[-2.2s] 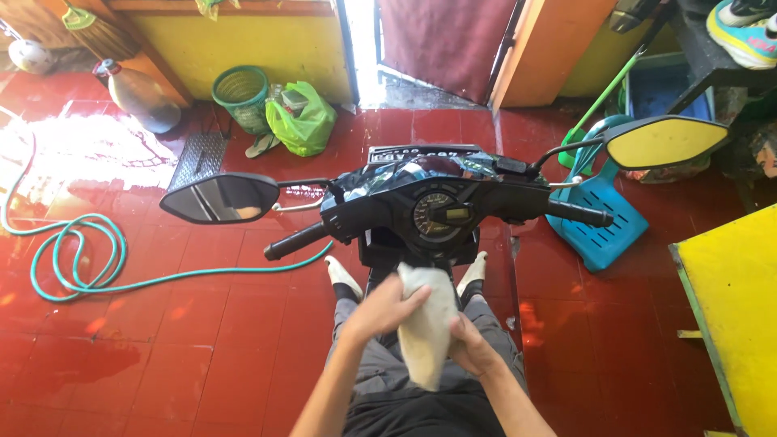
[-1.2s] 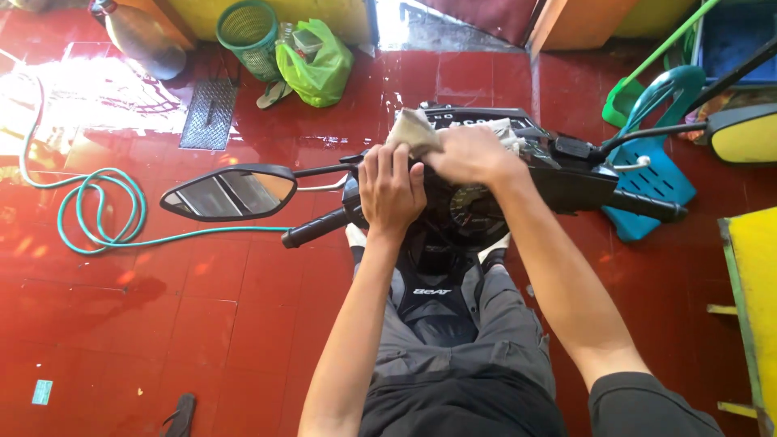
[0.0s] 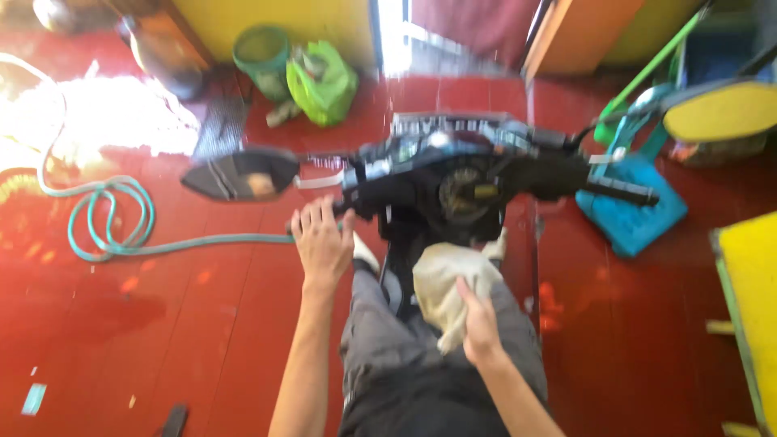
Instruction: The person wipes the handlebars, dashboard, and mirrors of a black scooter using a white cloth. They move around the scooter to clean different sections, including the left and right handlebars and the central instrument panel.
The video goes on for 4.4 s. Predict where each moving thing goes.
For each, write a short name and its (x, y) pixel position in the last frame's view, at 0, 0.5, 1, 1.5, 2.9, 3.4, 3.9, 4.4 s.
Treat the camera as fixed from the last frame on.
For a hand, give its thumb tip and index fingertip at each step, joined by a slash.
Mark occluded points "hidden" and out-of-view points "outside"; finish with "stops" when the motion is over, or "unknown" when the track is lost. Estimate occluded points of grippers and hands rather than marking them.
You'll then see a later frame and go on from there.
white cloth: (449, 286) (389, 114) (416, 182) (429, 206) (463, 119) (495, 138) (496, 268) (564, 177)
left hand: (353, 214)/(330, 198) (337, 187)/(334, 204) (337, 179)/(333, 191) (329, 180)/(327, 193) (427, 132)/(419, 139) (422, 128)/(410, 141) (437, 133)/(421, 139) (461, 142)/(451, 133)
right hand: (460, 277)/(458, 272) (393, 142)/(401, 107) (403, 207)/(402, 207) (402, 219)/(415, 199) (446, 133)/(454, 135) (470, 155)/(480, 162) (520, 254)/(516, 252) (567, 186)/(571, 171)

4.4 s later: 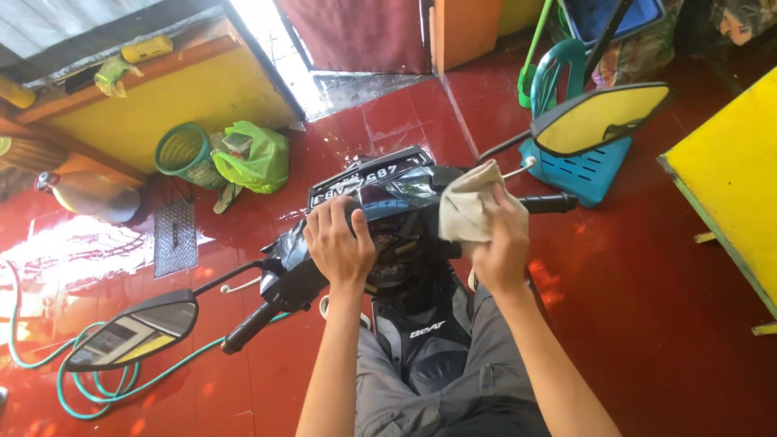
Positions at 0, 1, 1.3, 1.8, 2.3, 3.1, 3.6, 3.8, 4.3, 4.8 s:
white cloth: (476, 204) (450, 169) (444, 219) (472, 316) (412, 271) (364, 293) (358, 269) (348, 268) (338, 271) (418, 353)
left hand: (359, 213)/(351, 201) (351, 208)/(346, 207) (350, 211)/(346, 210) (317, 219)/(331, 217) (308, 220)/(303, 211) (297, 223)/(301, 217) (297, 222)/(298, 220) (297, 223)/(299, 219) (296, 222)/(299, 219) (289, 220)/(294, 219)
right hand: (482, 212)/(480, 196) (431, 192)/(421, 189) (456, 245)/(434, 218) (475, 288)/(474, 272) (423, 286)/(403, 259) (370, 318)/(358, 294) (366, 279)/(366, 272) (357, 280)/(355, 276) (347, 295)/(340, 259) (403, 347)/(416, 344)

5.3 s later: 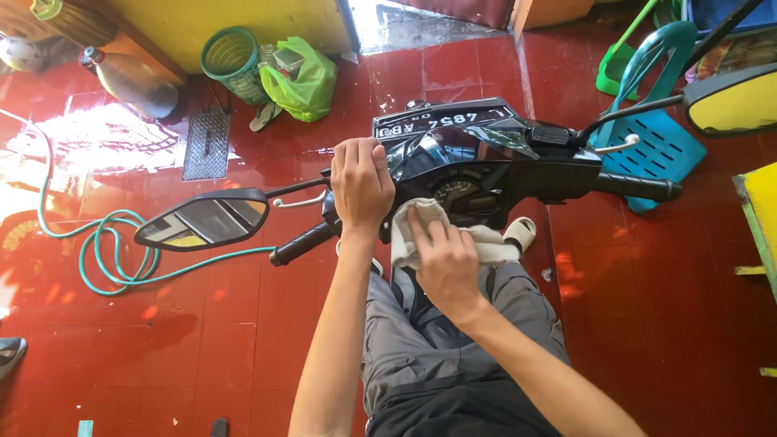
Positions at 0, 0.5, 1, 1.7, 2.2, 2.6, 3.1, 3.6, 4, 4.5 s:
white cloth: (431, 235) (443, 320) (493, 194) (549, 254) (497, 289) (525, 246) (465, 266) (474, 273) (462, 292) (479, 258)
right hand: (428, 243)/(408, 209) (432, 290)/(432, 281) (494, 215)/(500, 206) (535, 266)/(556, 244) (496, 286)/(496, 277) (515, 265)/(531, 248) (466, 277)/(463, 277) (466, 282)/(473, 271) (464, 292)/(466, 283) (474, 244)/(475, 237)

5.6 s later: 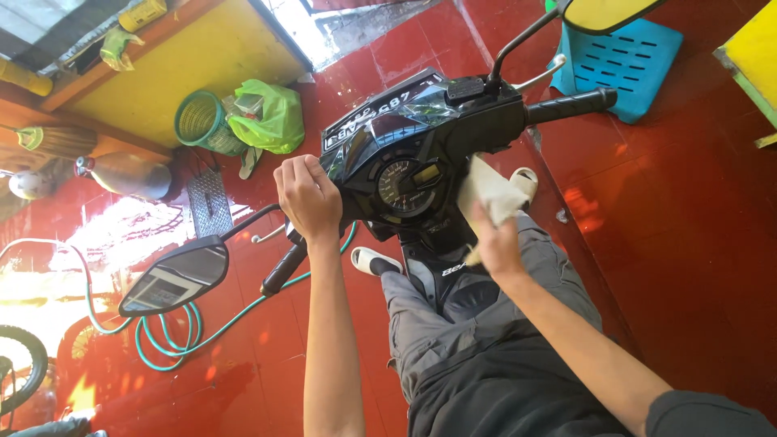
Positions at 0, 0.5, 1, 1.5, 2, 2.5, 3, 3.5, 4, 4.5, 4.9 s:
white cloth: (489, 198) (452, 250) (537, 158) (462, 281) (551, 218) (517, 101) (512, 207) (510, 119) (569, 112) (486, 284) (501, 192)
left hand: (307, 160)/(315, 167) (312, 161)/(316, 168) (316, 159)/(319, 166) (316, 159)/(320, 167) (429, 101)/(424, 93) (438, 96)/(426, 98) (437, 96)/(427, 103) (429, 105)/(422, 110) (429, 107)/(421, 114) (434, 110)/(433, 122) (424, 284)/(436, 282)
right hand: (474, 203)/(479, 229) (453, 270)/(451, 260) (522, 172)/(535, 143) (487, 245)/(487, 240) (560, 189)/(562, 189) (513, 116)/(535, 90) (526, 228)/(520, 219) (532, 129)/(523, 122) (554, 116)/(587, 83) (500, 253)/(493, 253) (494, 195)/(480, 169)

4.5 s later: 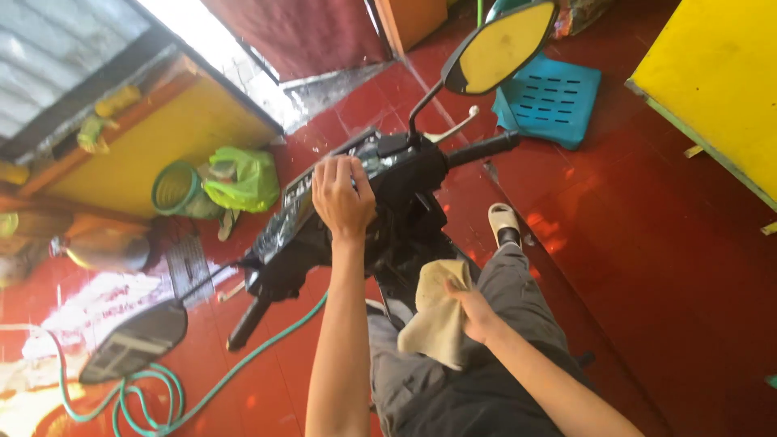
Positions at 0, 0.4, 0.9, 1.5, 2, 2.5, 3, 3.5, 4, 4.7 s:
white cloth: (437, 311) (411, 224) (399, 311) (416, 340) (286, 375) (299, 279) (389, 312) (338, 275) (366, 292) (318, 290)
left hand: (354, 160)/(356, 170) (368, 316)/(380, 313) (351, 329)/(383, 303) (405, 341)/(429, 332) (322, 359)/(309, 338) (339, 269)/(317, 263) (361, 320)/(376, 309) (327, 262)/(340, 240) (349, 308)/(353, 289) (312, 272)/(349, 253)
right hand: (445, 279)/(441, 280) (407, 227)/(390, 207) (401, 276)/(396, 266) (403, 320)/(397, 311) (422, 300)/(416, 295) (346, 177)/(342, 152) (350, 183)/(347, 167) (353, 182)/(347, 172) (352, 178)/(347, 172) (358, 180)/(351, 177)

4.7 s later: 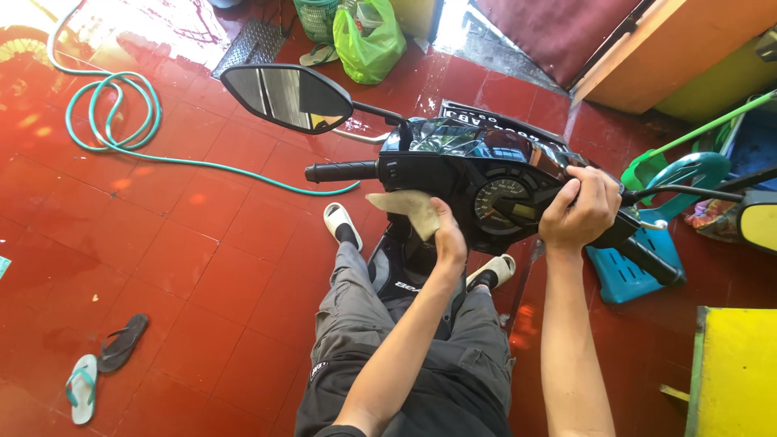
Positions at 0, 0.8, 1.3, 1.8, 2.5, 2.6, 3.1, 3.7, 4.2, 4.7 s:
white cloth: (410, 210) (417, 202) (393, 253) (389, 222) (365, 187) (363, 187) (306, 238) (358, 159) (338, 163) (322, 171)
left hand: (434, 196)/(454, 210) (388, 180)/(405, 165) (364, 248)/(385, 235) (367, 218)/(384, 204) (373, 158)/(367, 164) (375, 159)/(371, 162) (315, 238)/(306, 229) (355, 182)/(382, 152) (371, 143)/(365, 161) (326, 163)/(325, 158)
right hand: (576, 181)/(567, 172) (578, 183)/(565, 176) (577, 185)/(566, 178) (580, 184)/(569, 177) (579, 188)/(566, 182) (580, 190)/(567, 182) (584, 186)/(587, 173) (401, 139)/(409, 110) (408, 140)/(421, 118) (396, 141)/(415, 114)

